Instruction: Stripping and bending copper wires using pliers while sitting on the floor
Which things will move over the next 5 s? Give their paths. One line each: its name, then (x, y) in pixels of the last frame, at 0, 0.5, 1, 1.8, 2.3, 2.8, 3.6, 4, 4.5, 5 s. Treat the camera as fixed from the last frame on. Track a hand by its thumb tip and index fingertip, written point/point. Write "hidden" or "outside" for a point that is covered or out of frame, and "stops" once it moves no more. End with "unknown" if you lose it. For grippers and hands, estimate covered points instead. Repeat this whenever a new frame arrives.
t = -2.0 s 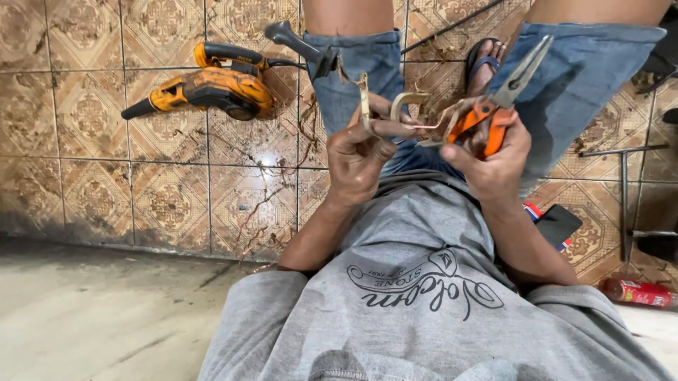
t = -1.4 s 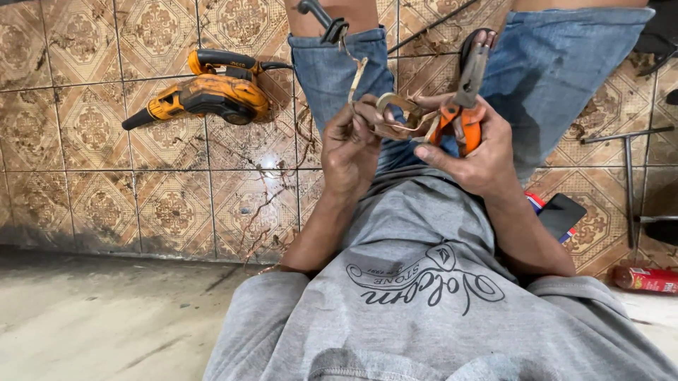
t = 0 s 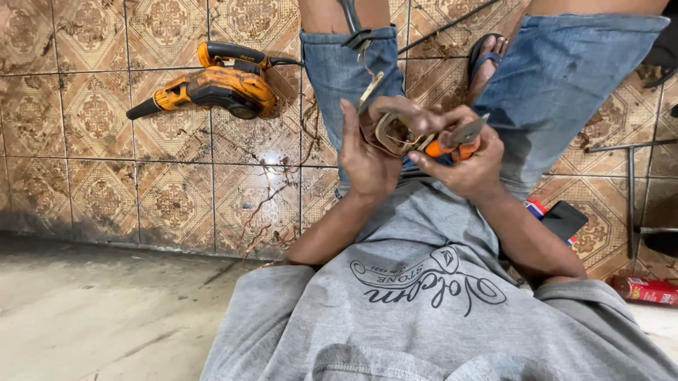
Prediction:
orange-handled pliers: (456, 140) (510, 130) (517, 126) (536, 133) (548, 109) (498, 121) (495, 127) (491, 125) (497, 144) (487, 124)
tan wire with black rubber end: (377, 101) (415, 125) (418, 142) (409, 129) (417, 132) (391, 131) (395, 131) (394, 130) (397, 132) (385, 130)
left hand: (338, 106)/(408, 105) (389, 118)/(427, 104) (404, 128)/(420, 92) (363, 78)/(402, 64) (377, 82)/(438, 122) (321, 76)/(385, 121) (301, 86)/(371, 131) (299, 82)/(363, 124) (300, 83)/(359, 131) (301, 74)/(357, 125)
right hand: (415, 153)/(439, 138) (475, 132)/(497, 131) (463, 130)/(504, 130) (481, 127)/(516, 136) (494, 105)/(520, 114) (445, 125)/(463, 117) (439, 128)/(475, 138) (438, 130)/(469, 135) (442, 136)/(474, 152) (432, 125)/(466, 139)

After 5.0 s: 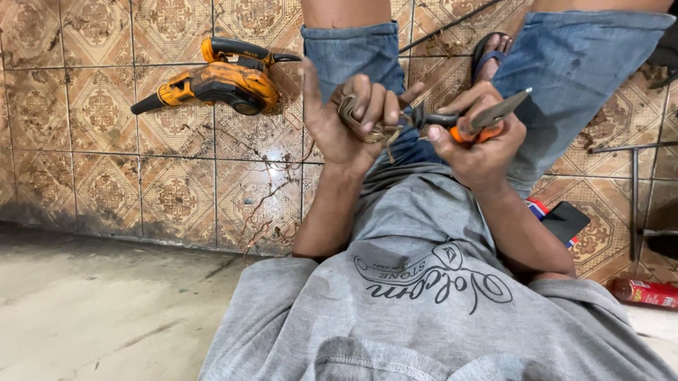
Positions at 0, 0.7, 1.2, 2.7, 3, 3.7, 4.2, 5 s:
orange-handled pliers: (485, 121) (464, 137) (444, 122) (407, 132) (416, 131) (432, 124) (455, 94) (424, 80)
tan wire with black rubber end: (383, 125) (372, 106) (282, 136) (306, 190) (298, 180) (300, 169) (305, 162) (305, 162)
long copper strip: (309, 153) (309, 153) (309, 153) (309, 153) (309, 153) (309, 153) (208, 189) (140, 105)
left hand: (302, 68)/(356, 119) (304, 68)/(327, 108) (233, 101)/(255, 128) (309, 177)/(293, 181) (304, 172)/(288, 173) (293, 157)/(286, 176) (265, 167)/(254, 170) (223, 99)/(229, 84)
right hand: (431, 121)/(464, 135) (418, 133)/(448, 146) (429, 116)/(461, 124) (422, 114)/(447, 121) (431, 112)/(455, 120) (445, 106)/(454, 106) (497, 77)/(476, 66) (424, 72)/(421, 81)

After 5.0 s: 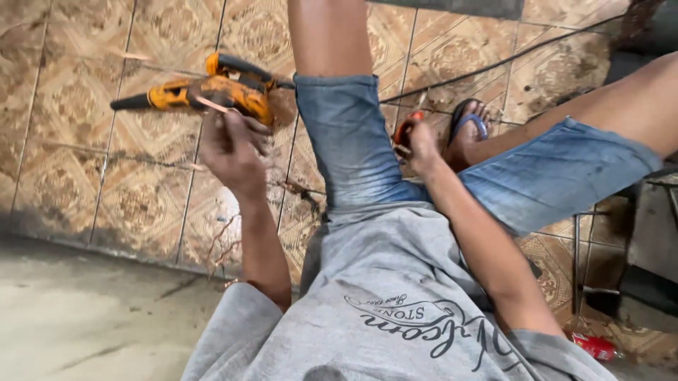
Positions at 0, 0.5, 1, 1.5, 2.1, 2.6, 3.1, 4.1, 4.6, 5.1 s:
orange-handled pliers: (409, 125) (419, 140) (428, 155) (428, 155) (428, 155) hidden hidden hidden hidden hidden
long copper strip: (210, 106) (407, 111) (458, 115) (512, 73) (463, 112) (449, 150) (460, 155) (445, 149) (427, 151) (389, 144)
left hand: (228, 111)/(237, 98) (403, 151)/(413, 150) (422, 188)/(429, 191) (427, 204)/(434, 199) (383, 38)/(490, 82) (466, 116)/(469, 152) (441, 81)/(455, 150) (351, 29)/(408, 96) (352, 46)/(367, 122) (289, 39)/(271, 143)
right hand: (407, 119)/(404, 126) (421, 99)/(423, 92) (510, 46)/(513, 36) (513, 79)/(512, 56) (472, 124)/(458, 111) (437, 146)/(424, 178) (435, 148)/(420, 149) (426, 165)/(401, 202) (396, 157)/(396, 188) (362, 141)/(379, 129)

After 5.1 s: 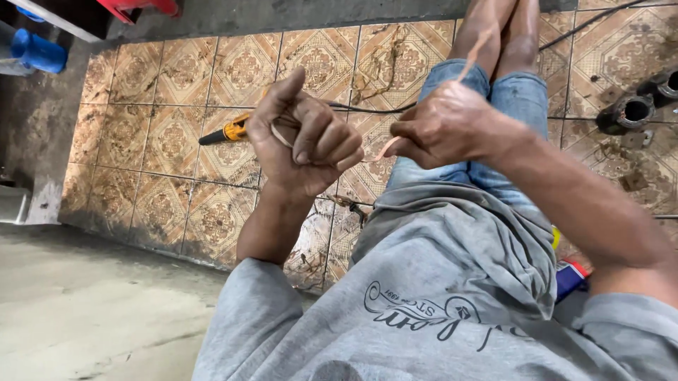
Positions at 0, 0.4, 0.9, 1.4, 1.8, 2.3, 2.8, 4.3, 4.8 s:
long copper strip: (390, 146) (415, 150) (420, 184) (421, 176) (420, 171) (427, 162) (445, 164) (465, 150) (466, 147)
left hand: (298, 73)/(291, 153) (324, 95)/(335, 152) (324, 140)/(360, 182) (280, 186)/(341, 196) (288, 146)/(337, 180) (321, 134)/(364, 146) (372, 131)/(401, 155) (414, 127)/(415, 168) (401, 107)/(416, 150)
right hand: (387, 150)/(407, 139) (432, 145)/(472, 158) (433, 181)/(459, 210) (452, 180)/(442, 176) (453, 174)/(446, 172) (477, 162)/(461, 160) (495, 169)/(471, 163) (488, 156)/(481, 140) (483, 165)/(484, 145)

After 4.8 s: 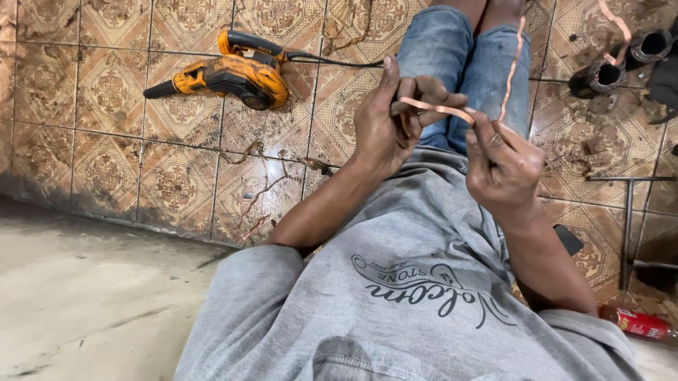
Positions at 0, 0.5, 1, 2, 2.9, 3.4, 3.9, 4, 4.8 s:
long copper strip: (456, 111) (442, 122) (440, 116) (424, 144) (481, 136) (459, 144) (509, 87) (508, 84) (466, 80)
left hand: (387, 61)/(401, 113) (367, 56)/(398, 93) (381, 55)/(432, 87) (322, 52)/(375, 107) (340, 76)/(380, 121) (384, 63)/(403, 118) (455, 88)/(452, 140) (453, 95)/(461, 144) (430, 78)/(445, 137)
right hand: (471, 132)/(475, 109) (442, 141)/(450, 118) (449, 142)/(457, 121) (485, 149)/(477, 145) (541, 151)/(551, 148) (539, 96)/(540, 83) (506, 102)/(484, 92) (504, 103)/(480, 93) (456, 87)/(447, 78)

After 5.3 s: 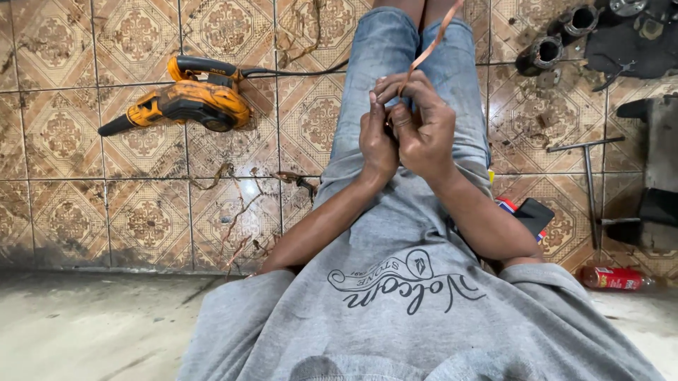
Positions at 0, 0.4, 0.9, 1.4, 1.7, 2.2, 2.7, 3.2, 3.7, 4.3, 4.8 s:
long copper strip: (404, 87) (406, 108) (414, 110) (426, 117) (397, 114) (368, 102) (360, 119) (373, 133) (393, 126) (374, 94) (372, 120)
left hand: (374, 99)/(402, 126) (378, 93)/(417, 87) (363, 96)/(414, 123) (386, 108)/(412, 119) (332, 85)/(371, 84) (311, 52)/(332, 52) (295, 50)/(344, 118) (290, 45)/(338, 123) (323, 63)/(354, 127) (313, 92)/(362, 156) (312, 101)/(359, 169)
right hand: (395, 102)/(380, 105) (410, 92)/(396, 91) (415, 92)/(410, 84) (439, 144)/(460, 106) (443, 96)/(437, 88) (407, 129)/(407, 105) (398, 137)/(397, 111) (399, 136)/(399, 140) (388, 134)/(403, 122) (383, 131)/(398, 137) (410, 162)/(425, 160)

